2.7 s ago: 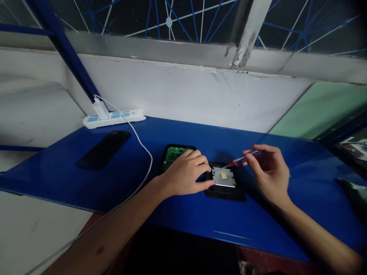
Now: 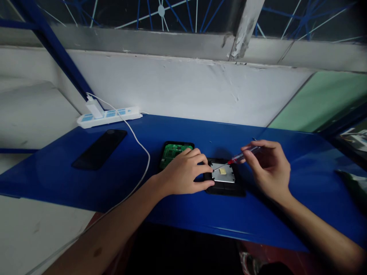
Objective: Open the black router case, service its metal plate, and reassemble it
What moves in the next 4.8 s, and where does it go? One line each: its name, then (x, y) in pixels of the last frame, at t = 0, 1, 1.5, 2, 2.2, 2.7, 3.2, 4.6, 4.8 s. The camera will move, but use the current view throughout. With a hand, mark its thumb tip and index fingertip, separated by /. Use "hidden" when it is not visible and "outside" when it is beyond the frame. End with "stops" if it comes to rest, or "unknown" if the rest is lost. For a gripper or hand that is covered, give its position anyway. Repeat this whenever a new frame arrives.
red screwdriver with clear handle: (237, 158) (221, 154) (223, 154) stops
left hand: (213, 183)/(212, 174) (215, 186)/(211, 171) (215, 202)/(213, 163) stops
right hand: (244, 154)/(253, 145) (224, 154)/(224, 133) (228, 153)/(230, 130) (227, 155)/(227, 132) (230, 155)/(227, 131) (231, 154)/(228, 133) (227, 155)/(226, 136) (233, 154)/(228, 131) (235, 153)/(233, 129)

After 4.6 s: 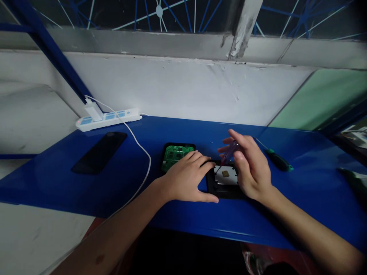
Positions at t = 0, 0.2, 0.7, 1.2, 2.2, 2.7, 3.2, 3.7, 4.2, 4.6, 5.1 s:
red screwdriver with clear handle: (227, 156) (227, 155) (226, 155) (226, 157) (225, 155) (225, 157) (223, 155) (227, 156) (238, 137) hidden hidden
green circuit board: (174, 154) (174, 154) (174, 154) (174, 154) (174, 154) (174, 154) (174, 154) (174, 154) (174, 154) (174, 154) (182, 170)
black router case base: (175, 156) (175, 156) (175, 156) (175, 156) (175, 156) (175, 156) (175, 156) (175, 156) (175, 156) (175, 156) (181, 172)
left hand: (220, 203)/(217, 165) (220, 203)/(217, 166) (219, 203)/(218, 165) (219, 203)/(217, 166) (219, 203)/(217, 165) (219, 203)/(217, 165) (218, 203)/(218, 165) (218, 203)/(217, 165) (217, 191)/(214, 157) (184, 176)/(183, 143) (173, 193)/(179, 152)
right hand: (236, 155)/(231, 132) (238, 154)/(236, 129) (234, 155)/(232, 131) (227, 160)/(226, 139) (228, 155)/(228, 132) (231, 157)/(227, 136) (223, 158)/(221, 142) (227, 155)/(228, 138) (232, 141)/(235, 127) (242, 147)/(240, 144) (241, 149)/(242, 145)

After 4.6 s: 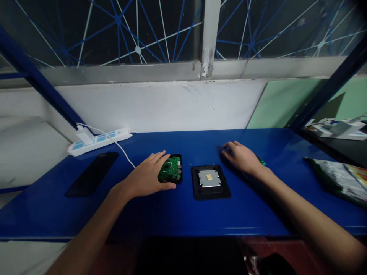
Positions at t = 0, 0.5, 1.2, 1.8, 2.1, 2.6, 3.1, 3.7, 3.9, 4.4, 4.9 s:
green circuit board: (170, 170) (170, 180) (195, 189) (207, 183) (205, 183) (205, 181) (205, 180) (205, 181) (205, 180) (207, 171) (206, 174)
black router case base: (170, 171) (170, 182) (194, 190) (207, 185) (205, 185) (204, 184) (203, 184) (204, 185) (203, 185) (206, 188) (206, 188)
left hand: (174, 185)/(171, 155) (164, 203)/(167, 163) (187, 215)/(187, 169) (204, 208)/(200, 164) (202, 213)/(197, 164) (199, 206)/(194, 163) (199, 207)/(194, 162) (198, 208)/(195, 163) (199, 208)/(193, 161) (195, 191)/(189, 152) (195, 196)/(192, 151)
right hand: (224, 151)/(223, 148) (224, 152)/(225, 149) (223, 149)/(224, 145) (221, 149)/(221, 145) (215, 166)/(213, 158) (223, 207)/(216, 179) (221, 203)/(218, 178) (224, 188)/(208, 166) (223, 187)/(209, 163) (222, 178)/(216, 152) (222, 183)/(215, 150)

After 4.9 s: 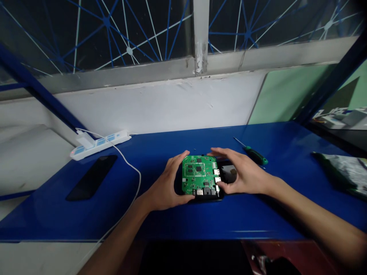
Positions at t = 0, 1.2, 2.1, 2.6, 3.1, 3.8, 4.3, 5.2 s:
green circuit board: (200, 176) (199, 168) (204, 168) (203, 169) (201, 163) stops
left hand: (192, 198)/(187, 152) (192, 189)/(186, 152) (201, 185)/(210, 150) (209, 197)/(193, 142) (207, 190)/(187, 140) (195, 182)/(193, 144) (196, 181)/(193, 146) (196, 182)/(193, 149)
right hand: (220, 184)/(211, 149) (214, 189)/(210, 144) (212, 189)/(212, 146) (211, 202)/(214, 141) (210, 186)/(216, 138) (214, 183)/(211, 141) (215, 181)/(217, 137) (216, 182)/(217, 138)

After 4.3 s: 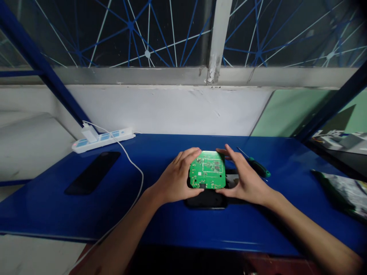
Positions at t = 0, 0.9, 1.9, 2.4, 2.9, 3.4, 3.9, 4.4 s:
left hand: (200, 186)/(202, 152) (200, 187)/(202, 154) (205, 187)/(213, 157) (207, 189)/(210, 154) (215, 204)/(198, 147) (205, 187)/(200, 146) (207, 191)/(202, 148) (207, 190)/(204, 152)
right hand: (219, 188)/(226, 145) (220, 189)/(226, 146) (217, 190)/(221, 152) (215, 201)/(224, 152) (212, 197)/(218, 151) (217, 187)/(221, 146) (219, 190)/(221, 150) (218, 191)/(222, 149)

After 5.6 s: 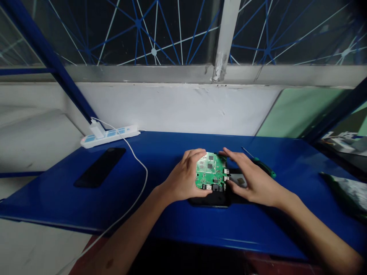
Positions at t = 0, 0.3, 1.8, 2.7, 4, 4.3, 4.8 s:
green circuit board: (211, 172) (211, 174) (209, 184) (210, 184) (209, 187) stops
black router case base: (210, 196) (210, 196) (210, 196) (210, 196) (209, 189) stops
left hand: (209, 189)/(209, 155) (208, 191)/(210, 157) (202, 210)/(208, 162) (204, 209)/(209, 163) (205, 214)/(211, 168) stops
right hand: (231, 181)/(224, 149) (230, 183)/(223, 150) (227, 193)/(220, 153) (227, 195)/(218, 163) (225, 185)/(220, 157) (232, 170)/(231, 150) (256, 211)/(242, 166)

